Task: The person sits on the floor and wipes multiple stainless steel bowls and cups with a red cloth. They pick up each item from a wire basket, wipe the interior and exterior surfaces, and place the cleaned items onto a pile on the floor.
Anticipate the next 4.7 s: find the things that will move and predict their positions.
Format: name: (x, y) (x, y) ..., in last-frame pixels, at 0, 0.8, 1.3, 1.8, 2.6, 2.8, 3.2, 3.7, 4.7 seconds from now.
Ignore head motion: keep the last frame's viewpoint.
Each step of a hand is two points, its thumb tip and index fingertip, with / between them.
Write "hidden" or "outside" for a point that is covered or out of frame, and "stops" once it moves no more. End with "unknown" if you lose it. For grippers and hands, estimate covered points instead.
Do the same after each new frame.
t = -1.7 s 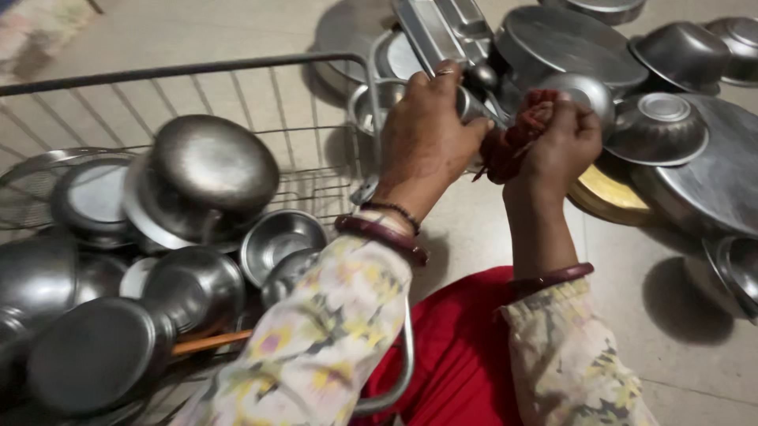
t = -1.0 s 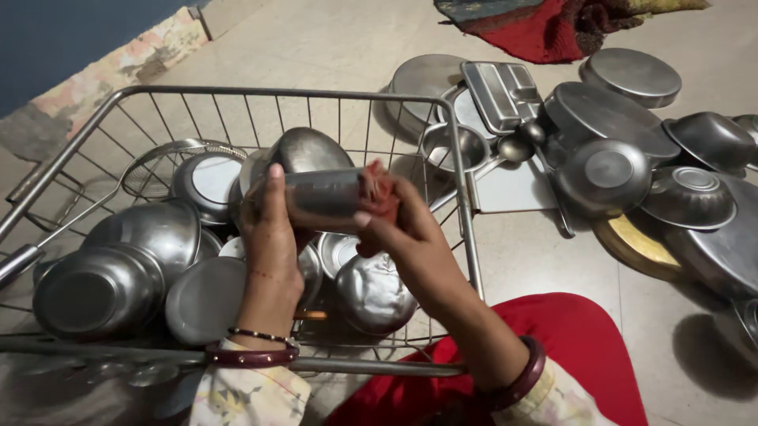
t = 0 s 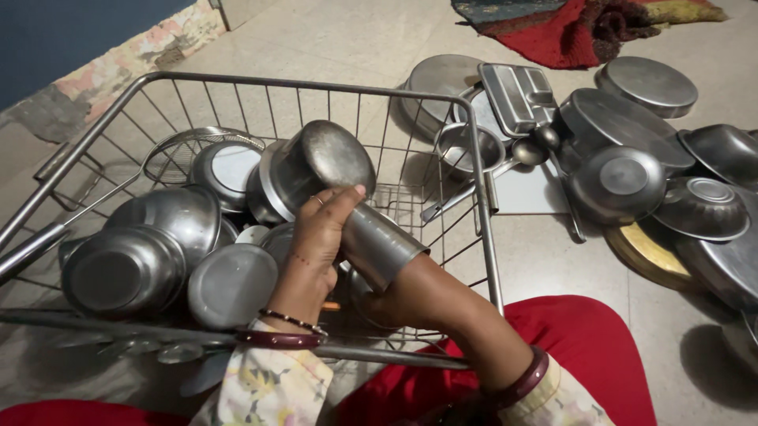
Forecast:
red cloth: hidden hidden (402, 233) (399, 165) (402, 178) (408, 236) (358, 232) (409, 223) (380, 236)
tall steel tumbler: (377, 243) (376, 225) (345, 199) (389, 245) (381, 234) (368, 216) (359, 206) (370, 222) (344, 211)
left hand: (361, 186)/(357, 189) (364, 191)/(364, 189) (333, 168)/(308, 176) (368, 194)/(399, 196) (375, 187)/(402, 196) (357, 187)/(382, 192) (346, 195)/(361, 200) (360, 187)/(380, 194) (327, 176)/(347, 181)
right hand: (362, 300)/(352, 248) (370, 287)/(362, 233) (367, 248)/(377, 222) (398, 213)/(397, 173) (408, 194)/(407, 163) (409, 199)/(396, 192) (363, 250)/(364, 206) (404, 196)/(411, 167) (381, 206)/(383, 192)

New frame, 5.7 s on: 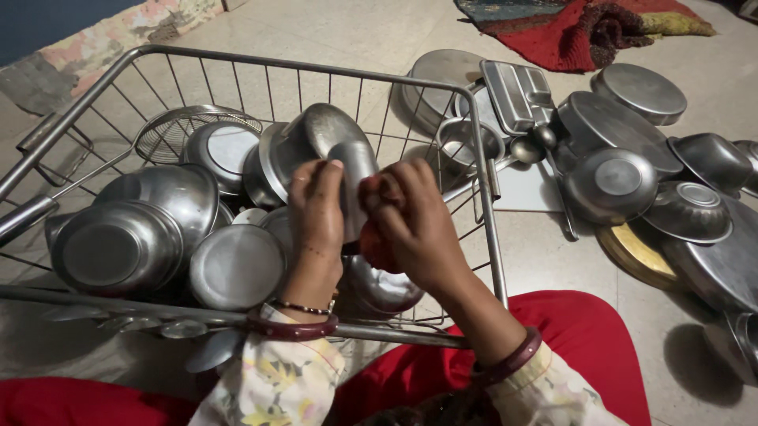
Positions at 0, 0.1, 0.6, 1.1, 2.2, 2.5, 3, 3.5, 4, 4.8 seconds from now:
red cloth: (374, 225) (361, 234) (391, 221) (384, 210) (414, 205) (413, 244) (420, 221) (435, 202) (673, 219) (652, 317)
tall steel tumbler: (352, 193) (357, 175) (350, 198) (366, 199) (384, 213) (360, 195) (346, 237) (352, 251) (358, 265) (358, 265)
stack of small steel bowls: (734, 344) (734, 344) (734, 344) (734, 344) (734, 344) (734, 344) (734, 344) (734, 344) (734, 344) (724, 298)
left hand: (338, 158)/(341, 163) (353, 164)/(359, 168) (342, 158)/(357, 167) (364, 171)/(384, 180) (372, 170)/(391, 181) (339, 159)/(361, 163) (361, 211)/(326, 185) (405, 207)/(381, 171) (657, 235)/(655, 216) (661, 238)/(656, 234)
right hand: (380, 205)/(380, 180) (368, 207)/(369, 179) (391, 172)/(375, 171) (389, 186)/(388, 162) (412, 163)/(402, 158) (394, 188)/(373, 211) (427, 175)/(416, 177) (462, 149)/(443, 153) (709, 198)/(699, 194) (669, 273)/(674, 288)

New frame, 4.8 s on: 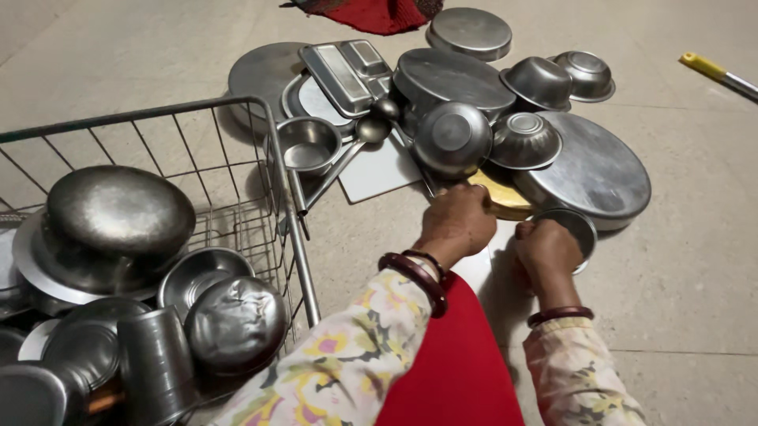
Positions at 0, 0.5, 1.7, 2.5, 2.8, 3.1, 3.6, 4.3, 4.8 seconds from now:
red cloth: (521, 272) hidden outside (28, 347) outside (70, 356) (85, 345) (70, 360) (113, 393)
small rounded steel bowl: hidden hidden (86, 342) (55, 347) (34, 382) (47, 368) (47, 372) (84, 328) (57, 350)
stack of small steel bowls: (568, 238) (434, 223) (382, 286) stops
left hand: (486, 211)/(486, 205) (405, 195)/(402, 186) (32, 322)/(86, 307) outside/(33, 333) outside/(19, 363) outside/(13, 356) outside/(22, 344) (32, 349)/(67, 320) outside/(66, 315)
right hand: (523, 225)/(533, 236) (422, 222)/(431, 219) outside (37, 371)/(16, 312) outside (65, 340)/(79, 305) (68, 325)/(96, 291) (72, 350)/(102, 308) (84, 317)/(90, 331)

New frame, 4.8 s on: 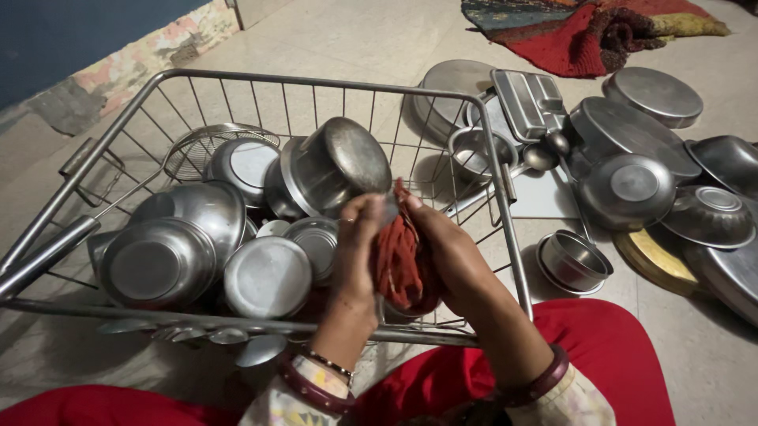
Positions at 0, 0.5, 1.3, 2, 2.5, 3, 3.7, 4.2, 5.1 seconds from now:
red cloth: (402, 258) (365, 260) (364, 217) (393, 235) (401, 231) (386, 256) (402, 285) (399, 279) (422, 198)
small rounded steel bowl: (385, 215) (375, 218) (369, 231) (362, 214) (367, 210) (364, 226) (359, 208) (361, 208) (391, 233)
left hand: (369, 200)/(381, 198) (346, 196)/(362, 221) (354, 197)/(375, 209) (373, 201)/(381, 194) (392, 208)/(370, 183) (357, 198)/(357, 204) (376, 202)/(364, 190) (376, 205)/(368, 193) (377, 191)/(403, 200)
right hand: (417, 198)/(391, 214) (370, 280)/(359, 245) (362, 293)/(356, 228) (377, 264)/(375, 199) (377, 245)/(381, 191) (376, 266)/(364, 249) (377, 261)/(363, 228) (372, 253)/(366, 234) (408, 201)/(425, 180)

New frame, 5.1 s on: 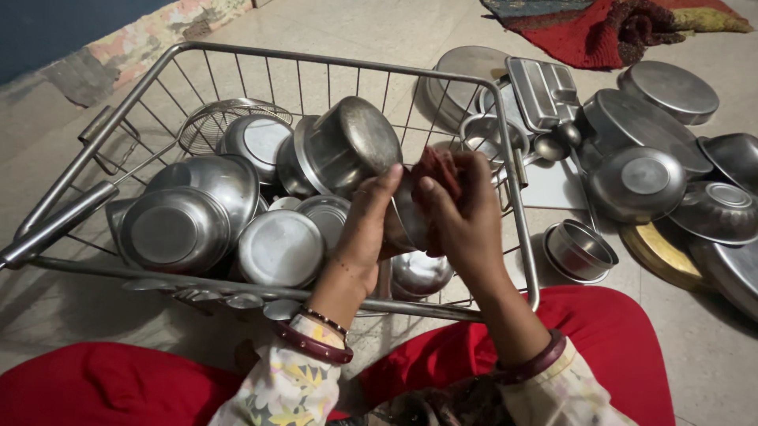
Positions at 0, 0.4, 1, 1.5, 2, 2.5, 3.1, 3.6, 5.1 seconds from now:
red cloth: (438, 178) (382, 176) (412, 224) (403, 231) (432, 209) (465, 185) (391, 187) (433, 219) (611, 191)
small rounded steel bowl: (405, 211) (376, 217) (390, 214) (386, 206) (385, 215) (399, 210) (384, 225) (381, 198) (432, 179)
left hand: (394, 167)/(418, 179) (359, 160)/(388, 169) (380, 169)/(394, 186) (371, 166)/(387, 188) (379, 176)/(391, 187) (372, 174)/(379, 186) (367, 177)/(393, 178) (340, 187)/(346, 182) (583, 202)/(588, 190)
right hand: (424, 179)/(441, 160) (375, 267)/(368, 207) (381, 247)/(380, 198) (385, 253)/(392, 226) (387, 260)/(390, 224) (441, 186)/(447, 170) (402, 217)/(402, 169) (429, 199)/(419, 193) (602, 189)/(613, 183)

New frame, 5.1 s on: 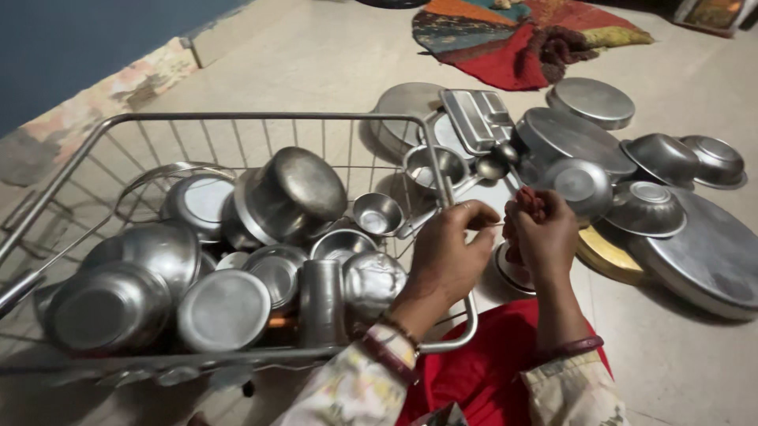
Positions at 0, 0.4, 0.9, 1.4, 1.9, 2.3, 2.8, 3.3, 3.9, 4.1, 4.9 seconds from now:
red cloth: (527, 207) (576, 221) (568, 217) (576, 219) (459, 173) (348, 230) (324, 237) (337, 230) (341, 223) (350, 219) (394, 275)
small straight-sided steel bowl: hidden hidden (536, 239) (487, 223) (415, 199) (337, 266) (314, 265) (326, 255) (334, 275) (338, 277) (361, 266)
left hand: (491, 228)/(495, 216) (555, 241)/(551, 240) (543, 253)/(540, 250) (550, 216)/(549, 212) (379, 184)/(390, 183) (298, 244)/(344, 244) (293, 244)/(328, 235) (341, 264)/(355, 247) (339, 257)/(354, 249) (338, 254)/(352, 255) (351, 265)/(367, 262)
right hand: (518, 206)/(527, 199) (617, 201)/(593, 204) (609, 196)/(590, 195) (624, 207)/(619, 205) (458, 208)/(466, 178) (364, 240)/(354, 223) (330, 273)/(323, 245) (349, 258)/(344, 232) (351, 249)/(346, 215) (359, 241)/(356, 213) (402, 213)/(376, 216)

